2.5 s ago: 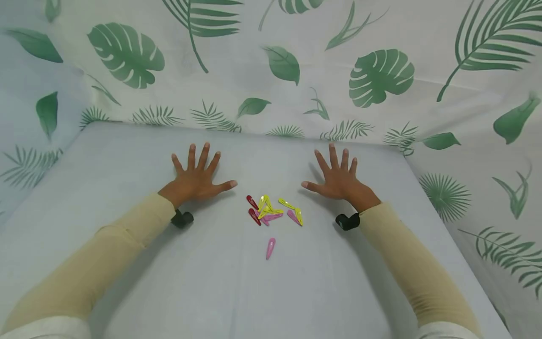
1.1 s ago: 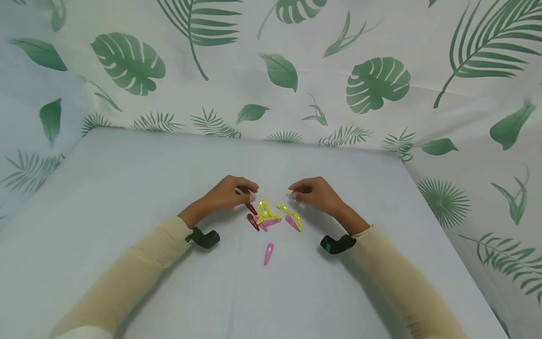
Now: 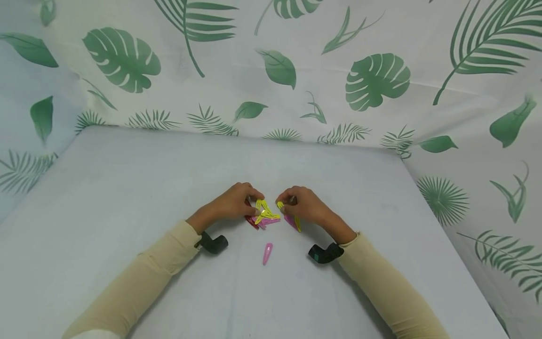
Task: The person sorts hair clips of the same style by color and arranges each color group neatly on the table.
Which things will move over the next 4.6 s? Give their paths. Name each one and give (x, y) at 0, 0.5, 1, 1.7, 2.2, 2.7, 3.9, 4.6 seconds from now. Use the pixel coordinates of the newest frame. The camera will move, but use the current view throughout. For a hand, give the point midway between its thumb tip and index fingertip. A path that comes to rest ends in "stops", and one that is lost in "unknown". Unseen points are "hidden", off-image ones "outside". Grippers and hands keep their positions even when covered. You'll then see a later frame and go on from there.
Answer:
yellow hair clip: (259, 206) (263, 206) (264, 204) (265, 184) (262, 178) (263, 173) stops
yellow hair clip: (282, 206) (283, 202) (285, 200) (285, 189) (279, 180) (274, 174) (268, 173) (269, 172)
left hand: (271, 205) (273, 205) (273, 201) (277, 179) (272, 174) (273, 169) (272, 166) (272, 171)
right hand: (289, 206) (290, 200) (292, 197) (292, 184) (287, 176) (282, 168) (281, 165) (281, 180)

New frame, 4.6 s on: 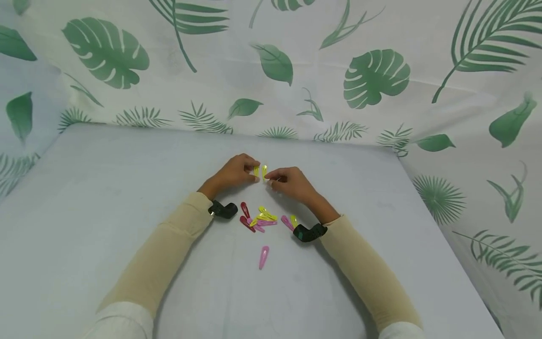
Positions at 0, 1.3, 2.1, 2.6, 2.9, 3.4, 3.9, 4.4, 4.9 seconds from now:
yellow hair clip: (265, 212) (265, 212) (268, 206) (274, 198) (274, 195) (273, 185) (274, 179) (273, 174) (273, 171)
right hand: (277, 180) (272, 208) (274, 206) (280, 195) (279, 190) (279, 179) (282, 173) (281, 168) (281, 166)

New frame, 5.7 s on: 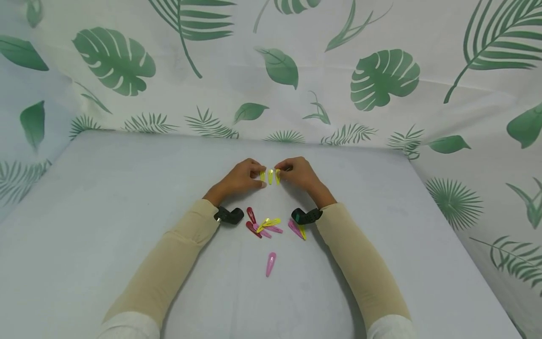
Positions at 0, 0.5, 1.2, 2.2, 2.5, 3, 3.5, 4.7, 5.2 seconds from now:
yellow hair clip: (302, 232) (302, 232) (302, 232) (302, 232) (302, 229) (300, 227) (302, 229) (300, 210) (295, 202)
right hand: (287, 171) (290, 172) (295, 180) (307, 207) (308, 214) (308, 222) (309, 226) (304, 207) (300, 198)

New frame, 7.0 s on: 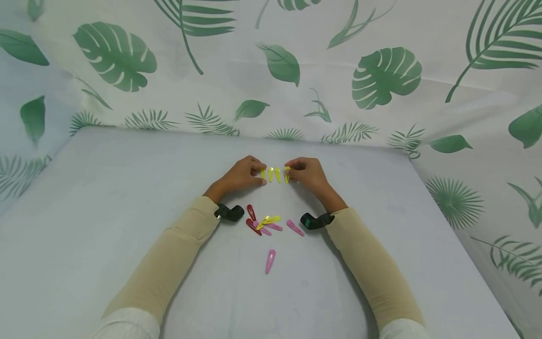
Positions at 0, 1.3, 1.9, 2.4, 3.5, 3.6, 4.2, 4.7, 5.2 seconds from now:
right hand: (295, 170) (298, 163) (298, 167) (293, 182) (284, 202) (282, 204) (280, 216) (283, 212) (285, 206)

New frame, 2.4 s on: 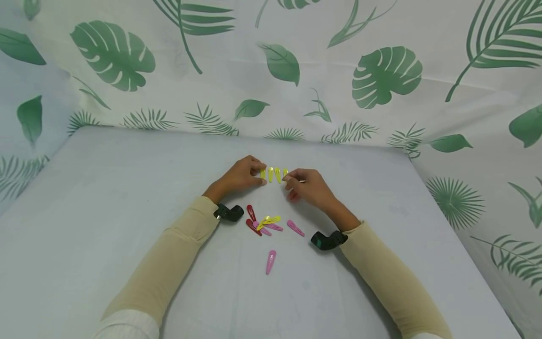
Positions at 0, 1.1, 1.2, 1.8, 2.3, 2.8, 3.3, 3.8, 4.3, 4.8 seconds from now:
yellow hair clip: (274, 219) (274, 222) (273, 222) (274, 220) (277, 217) (278, 211) (282, 207) (294, 192) (293, 185) (294, 176)
right hand: (293, 181) (284, 203) (282, 205) (280, 217) (283, 212) (285, 206) (288, 201) (299, 186) (299, 179) (300, 171)

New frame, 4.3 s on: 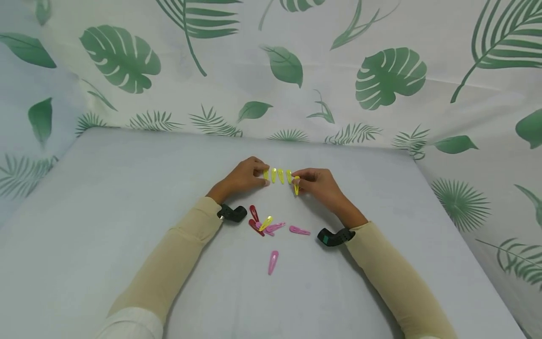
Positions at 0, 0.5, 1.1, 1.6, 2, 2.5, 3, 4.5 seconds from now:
right hand: (302, 180) (303, 172) (303, 171) (302, 170) (304, 170) (306, 169) (306, 169) (274, 210)

